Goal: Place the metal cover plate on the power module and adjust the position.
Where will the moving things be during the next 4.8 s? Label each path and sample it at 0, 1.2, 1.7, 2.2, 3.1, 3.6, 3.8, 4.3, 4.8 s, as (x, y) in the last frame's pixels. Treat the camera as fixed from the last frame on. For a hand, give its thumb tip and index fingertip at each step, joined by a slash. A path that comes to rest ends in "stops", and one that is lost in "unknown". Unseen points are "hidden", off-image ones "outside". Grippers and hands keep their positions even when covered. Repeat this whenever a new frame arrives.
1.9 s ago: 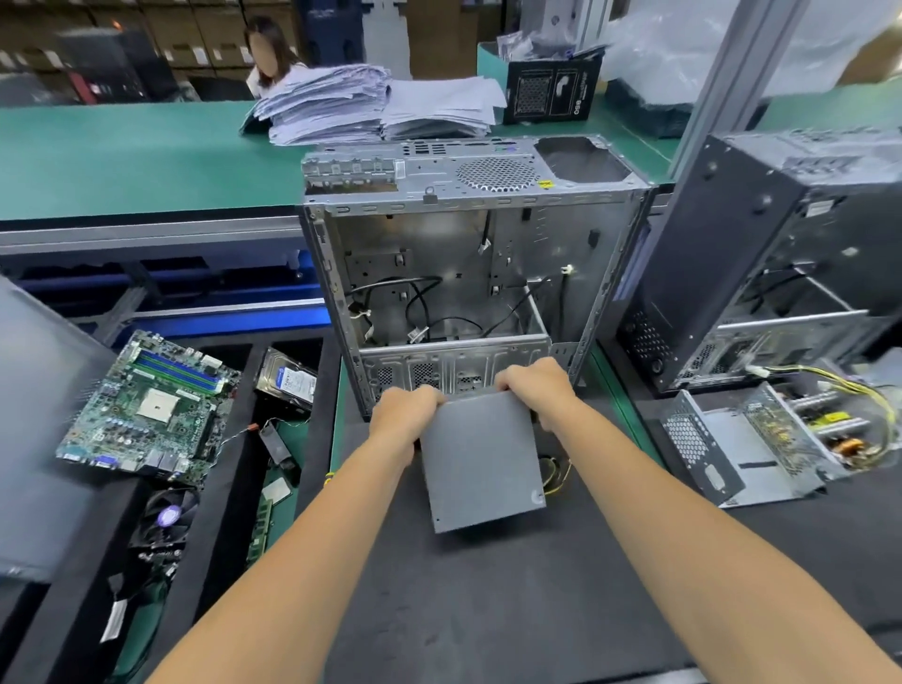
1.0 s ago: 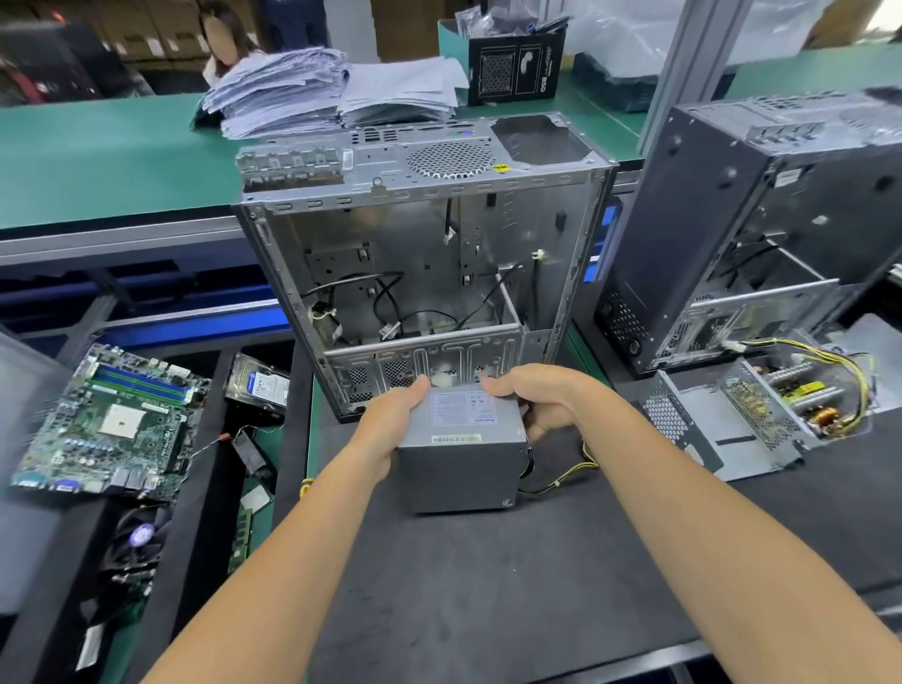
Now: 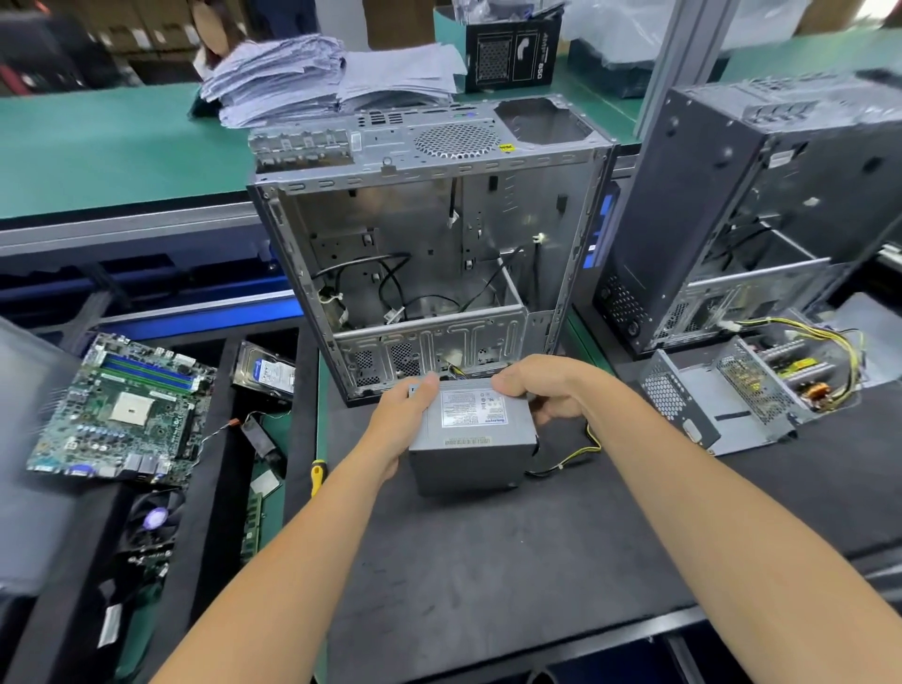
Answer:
left hand: (435, 371)/(442, 388) (529, 460)/(498, 383) (532, 454)/(506, 379) (551, 448)/(513, 365) (551, 424)/(514, 379) (530, 455)/(490, 367) (525, 447)/(488, 373) (466, 467)/(432, 373) (452, 464)/(427, 384)
right hand: (495, 388)/(489, 394) (529, 467)/(507, 379) (524, 457)/(519, 392) (528, 465)/(503, 383) (530, 455)/(501, 377) (523, 464)/(501, 390) (525, 457)/(506, 398) (483, 469)/(473, 399) (457, 457)/(457, 394)

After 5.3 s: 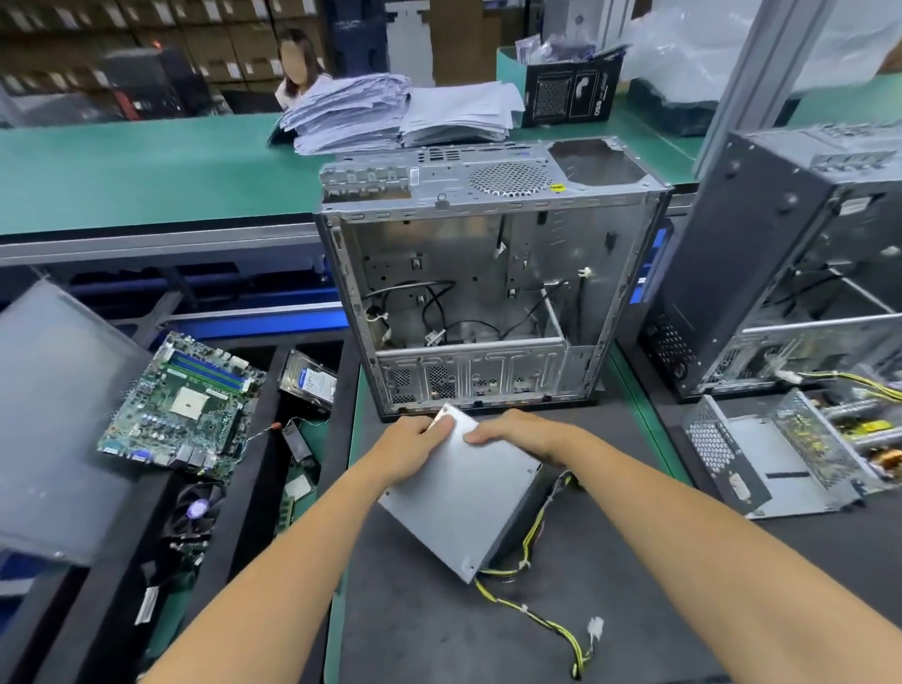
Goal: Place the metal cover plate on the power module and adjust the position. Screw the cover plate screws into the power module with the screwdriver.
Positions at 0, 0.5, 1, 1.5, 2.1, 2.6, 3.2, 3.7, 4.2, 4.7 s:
grey metal power module with cover plate: (465, 491) (475, 485) (475, 484) (502, 482) (469, 494) (482, 487) (485, 478) stops
yellow and black screwdriver: (348, 505) (348, 505) (348, 505) (348, 505) (348, 505) (348, 505) (348, 505) (336, 535) (290, 515) (283, 516)
left hand: (453, 411)/(443, 450) (445, 433)/(429, 455) (449, 422)/(444, 455) (456, 423)/(451, 419) (413, 487)/(394, 502) (445, 499)/(425, 524) (342, 477)/(348, 495) (242, 557)/(244, 561) (278, 563)/(291, 558) (293, 564)/(303, 559)
right hand: (464, 439)/(471, 457) (478, 433)/(509, 447) (546, 469)/(511, 419) (519, 427)/(536, 432) (437, 440)/(458, 427) (417, 436)/(407, 434) (344, 449)/(351, 449) (326, 499)/(327, 476) (281, 486)/(291, 482) (270, 482)/(283, 478)

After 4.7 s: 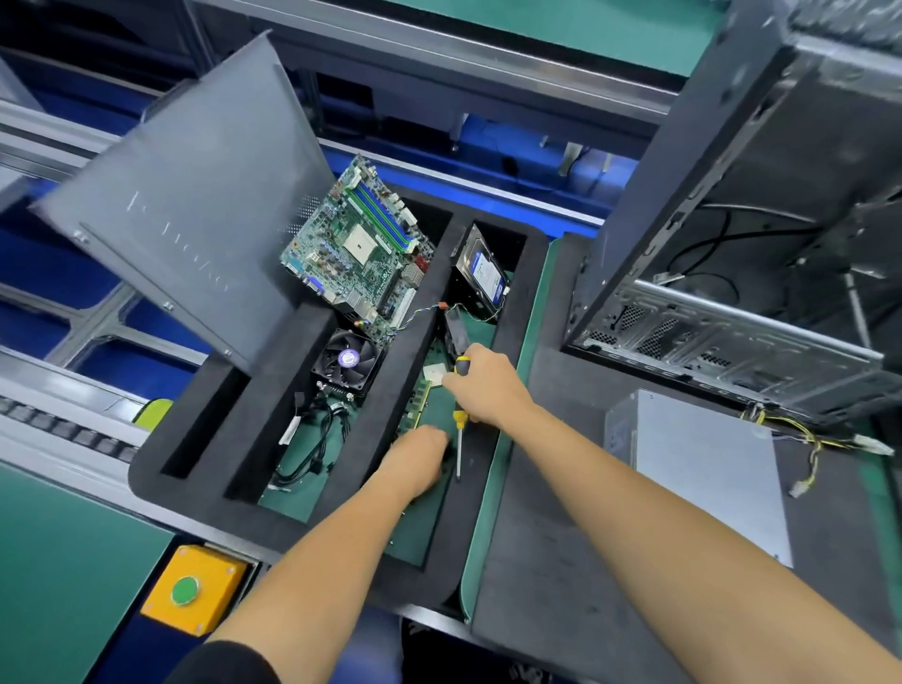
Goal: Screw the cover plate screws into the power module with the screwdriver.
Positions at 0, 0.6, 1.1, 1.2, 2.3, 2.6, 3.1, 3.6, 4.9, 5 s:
yellow and black screwdriver: (461, 416) (476, 417) (451, 439) (449, 441) (463, 414) (544, 362) (848, 343) (899, 368) (838, 381) (841, 382)
small dark screw: hidden hidden hidden hidden hidden hidden hidden (677, 384) (664, 402) (665, 403)
left hand: (427, 452)/(434, 449) (429, 436)/(428, 429) (391, 511)/(391, 486) (386, 504)/(390, 487) (420, 457)/(419, 458) (466, 393)/(477, 398) (636, 382)/(644, 385) (672, 387)/(680, 388) (657, 398)/(670, 404) (656, 397)/(672, 402)
right hand: (450, 372)/(465, 374) (469, 373)/(480, 373) (439, 390)/(450, 391) (435, 393)/(445, 394) (465, 374)/(472, 375) (528, 318)/(535, 296) (762, 278)/(781, 264) (795, 302)/(809, 292) (724, 339)/(738, 326) (720, 341)/(739, 326)

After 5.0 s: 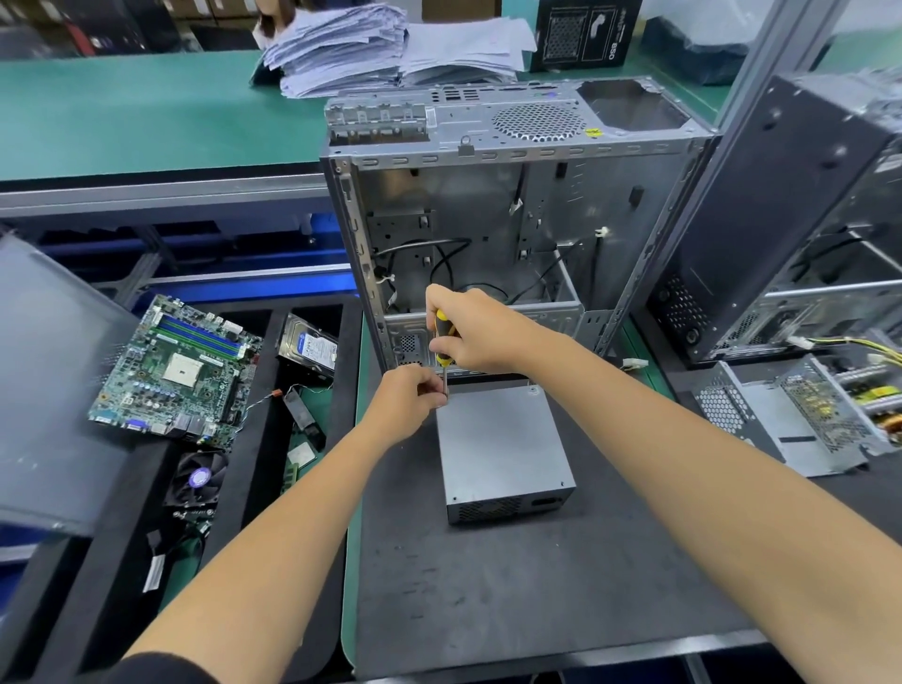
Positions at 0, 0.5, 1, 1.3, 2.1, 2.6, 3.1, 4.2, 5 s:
yellow and black screwdriver: (444, 350) (442, 348) (447, 361) (441, 359) (447, 365) (442, 364) (442, 360) (444, 359) (450, 368)
right hand: (432, 341)/(435, 326) (426, 344)/(439, 337) (432, 326)/(450, 329) (445, 343)/(440, 339) (433, 323)/(451, 325) (424, 329)/(444, 329) (446, 331)/(441, 339) (452, 336)/(447, 339) (438, 339)/(451, 333)

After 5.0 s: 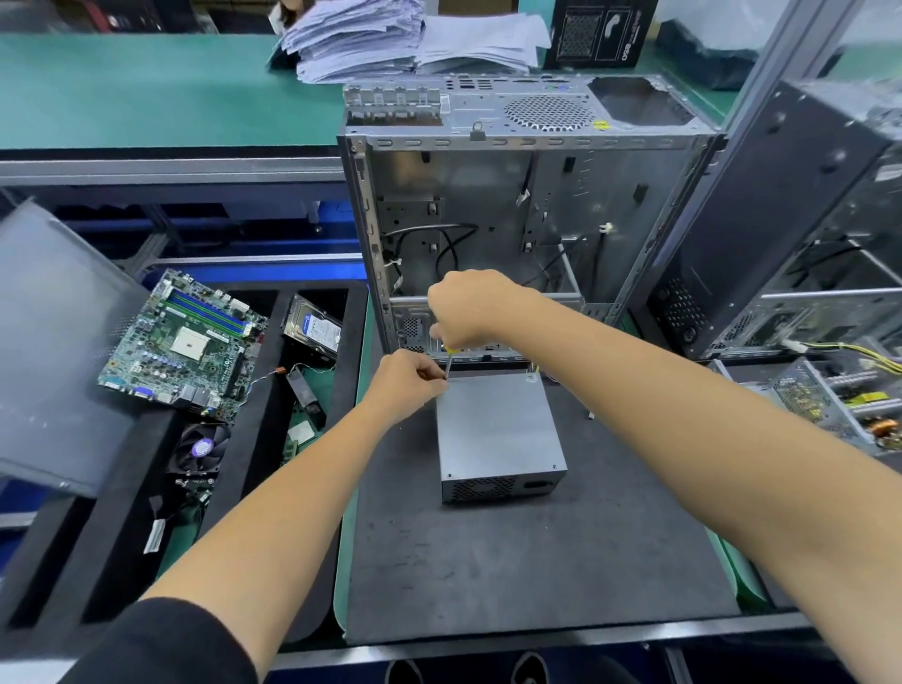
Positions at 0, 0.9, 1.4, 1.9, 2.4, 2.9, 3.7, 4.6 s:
yellow and black screwdriver: (451, 348) (444, 340) (447, 342) (448, 343) (454, 348) (453, 348) (459, 333) (368, 353)
left hand: (444, 381)/(446, 383) (435, 380)/(443, 386) (435, 380)/(442, 386) (434, 378)/(443, 384) (436, 380)/(443, 382) (438, 380)/(443, 379) (440, 381)/(445, 379) (341, 395)/(349, 404)
right hand: (441, 320)/(454, 314) (445, 312)/(447, 313) (460, 318)/(452, 318) (451, 326)/(448, 313) (454, 327)/(457, 316) (446, 315)/(461, 312) (461, 320)/(467, 320) (345, 314)/(374, 317)

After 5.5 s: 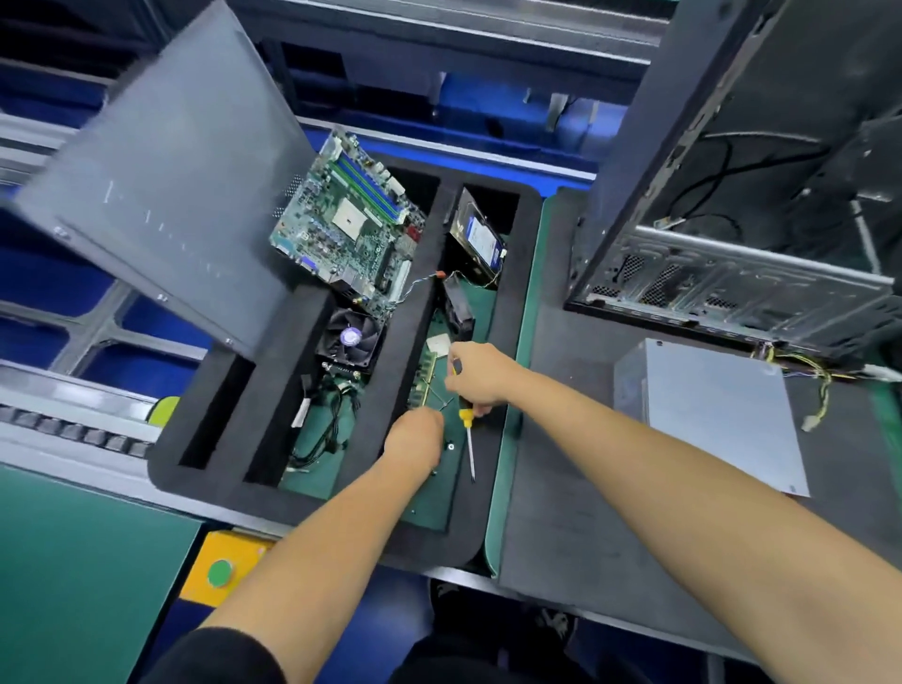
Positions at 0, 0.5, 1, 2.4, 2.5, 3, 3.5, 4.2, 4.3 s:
yellow and black screwdriver: (467, 415) (466, 413) (497, 350) outside (895, 303) (885, 316) (888, 324) (866, 330) (876, 335)
left hand: (415, 431)/(423, 422) (422, 422)/(427, 413) (462, 351)/(471, 357) (801, 360)/(795, 360) (793, 362)/(790, 361) (793, 373)/(771, 368) (775, 363)/(778, 364) stops
right hand: (454, 375)/(453, 375) (453, 376)/(454, 374) (492, 307)/(495, 305) outside (900, 258)/outside (875, 282)/(892, 276) (868, 297)/outside (888, 296)/(884, 305) (893, 298)/outside

